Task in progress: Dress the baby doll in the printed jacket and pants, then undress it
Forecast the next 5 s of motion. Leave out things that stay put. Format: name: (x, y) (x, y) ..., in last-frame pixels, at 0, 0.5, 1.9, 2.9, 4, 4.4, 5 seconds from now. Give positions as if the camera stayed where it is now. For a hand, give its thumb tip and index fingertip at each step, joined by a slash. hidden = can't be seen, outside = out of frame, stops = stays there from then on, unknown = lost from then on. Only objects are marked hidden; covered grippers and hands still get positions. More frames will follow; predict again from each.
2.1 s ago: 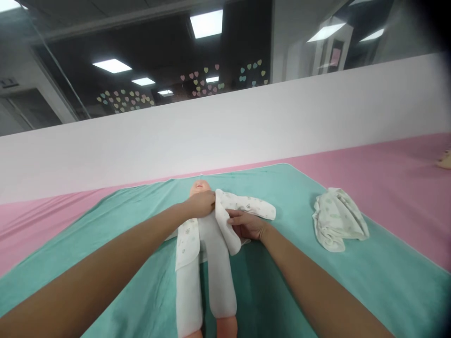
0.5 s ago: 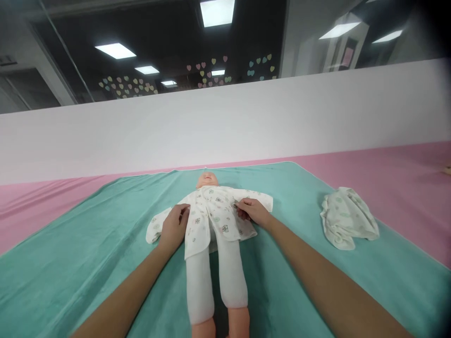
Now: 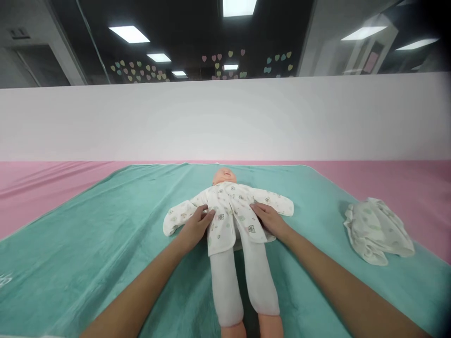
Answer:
baby doll with white cloth body: (237, 231) (239, 227) (247, 228) (245, 230) (249, 229) stops
white printed baby jacket: (233, 209) (239, 207) (244, 209) (243, 210) stops
right hand: (252, 205)/(258, 217) (260, 201)/(261, 213) (265, 199)/(268, 211) (268, 198)/(273, 211) (305, 194)/(302, 192) unknown

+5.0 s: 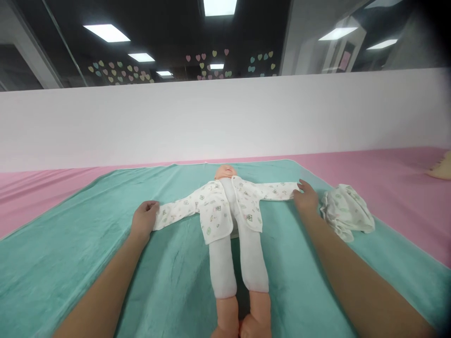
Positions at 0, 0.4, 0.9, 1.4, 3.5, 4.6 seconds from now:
white printed baby pants: (347, 210) (347, 210) (347, 210) (347, 210) (336, 199) (304, 252)
left hand: (158, 206)/(159, 205) (159, 206)/(158, 204) (168, 205)/(168, 200) (185, 213)/(177, 203) unknown
right hand: (296, 191)/(300, 180) (292, 198)/(288, 191) (277, 190)/(273, 184) (268, 192)/(267, 198) (362, 194)/(340, 184) (327, 206)/(335, 215)

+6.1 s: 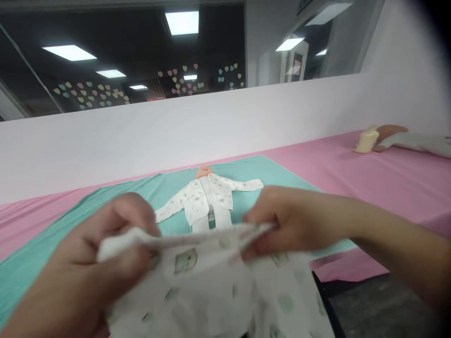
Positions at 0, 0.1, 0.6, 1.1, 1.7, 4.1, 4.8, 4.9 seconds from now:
white printed baby pants: (215, 286) (220, 275) (217, 267) (219, 236) (221, 217) (229, 298) (231, 280) (230, 280)
left hand: (170, 240)/(162, 237) (185, 238)/(178, 232) (220, 238)/(213, 241) (226, 198)/(222, 202) (222, 190)/(225, 189) (221, 292)/(224, 288) (210, 274)/(223, 261) (211, 273)/(223, 262)
right hand: (257, 263)/(274, 251) (232, 225)/(258, 219) (196, 196)/(221, 203) (223, 217)/(213, 221) (233, 213)/(219, 220) (229, 318)/(214, 304) (240, 263)/(238, 264) (238, 265)/(236, 262)

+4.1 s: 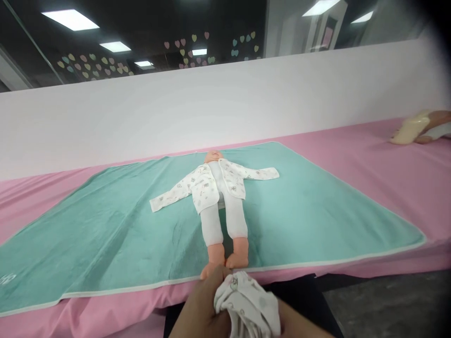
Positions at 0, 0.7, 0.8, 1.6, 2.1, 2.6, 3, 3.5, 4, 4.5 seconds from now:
white printed baby pants: (247, 304) (245, 279) (245, 280) (246, 258) (245, 253) (226, 242) (216, 245) (211, 250) (213, 225) (209, 225)
left hand: (235, 295)/(239, 290) (221, 270)/(235, 257) (223, 270)/(236, 258) (240, 250)/(252, 233) (237, 235)/(237, 232) (202, 217)/(202, 224) (191, 219)/(187, 226) (196, 212)/(191, 219) (205, 211)/(206, 207) (201, 197)/(200, 203)
right hand: (249, 334)/(228, 309) (256, 261)/(254, 262) (254, 263)/(251, 260) (257, 242)/(259, 239) (257, 222)/(262, 221) (255, 210)/(251, 206) (256, 218)/(249, 214) (206, 239)/(204, 228) (206, 203)/(205, 201) (207, 221)/(201, 220)

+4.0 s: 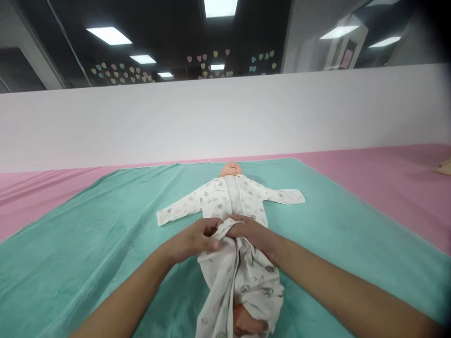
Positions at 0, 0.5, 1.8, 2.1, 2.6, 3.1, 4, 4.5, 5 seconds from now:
white printed baby pants: (238, 272) (234, 274) (232, 260) (239, 275) (235, 270) (242, 276) (248, 269) (244, 273) (243, 278)
left hand: (229, 251)/(228, 241) (222, 227)/(219, 234) (222, 251)/(217, 249) (219, 236)/(211, 234) (229, 244)/(230, 232) (234, 252)/(237, 253) (237, 268)/(245, 249) (223, 256)/(236, 236) (232, 271)/(238, 235)
right hand: (228, 236)/(225, 231) (234, 271)/(222, 261) (243, 289)/(219, 249) (229, 263)/(222, 254) (231, 233)/(223, 228) (233, 244)/(229, 243) (236, 242)/(225, 231) (234, 251)/(220, 237) (242, 270)/(225, 254)

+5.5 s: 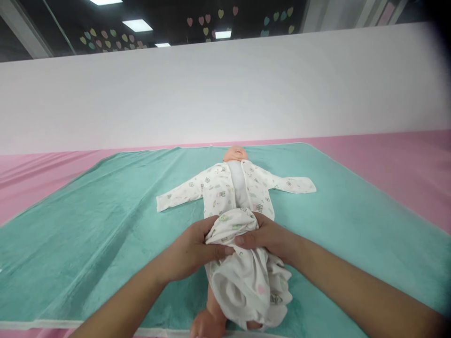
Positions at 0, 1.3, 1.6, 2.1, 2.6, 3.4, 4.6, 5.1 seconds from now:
white printed baby jacket: (228, 188) (228, 188) (228, 188) (228, 188) (228, 188) (228, 188) (208, 187) (207, 193)
white printed baby pants: (245, 268) (255, 284) (260, 299) (242, 335) (239, 335) (255, 318) (237, 281) (237, 281)
left hand: (233, 250)/(238, 228) (222, 255)/(232, 239) (221, 260)/(233, 240) (220, 332)/outside (209, 337)/(207, 333) (230, 333)/(209, 283) (178, 193)/(179, 199) (199, 206)/(200, 203)
right hand: (239, 244)/(223, 230) (247, 271)/(240, 262) (254, 310)/(245, 282) (234, 297)/(227, 282) (235, 303)/(210, 290) (248, 318)/(214, 259) (267, 188)/(256, 182) (298, 180)/(291, 181)

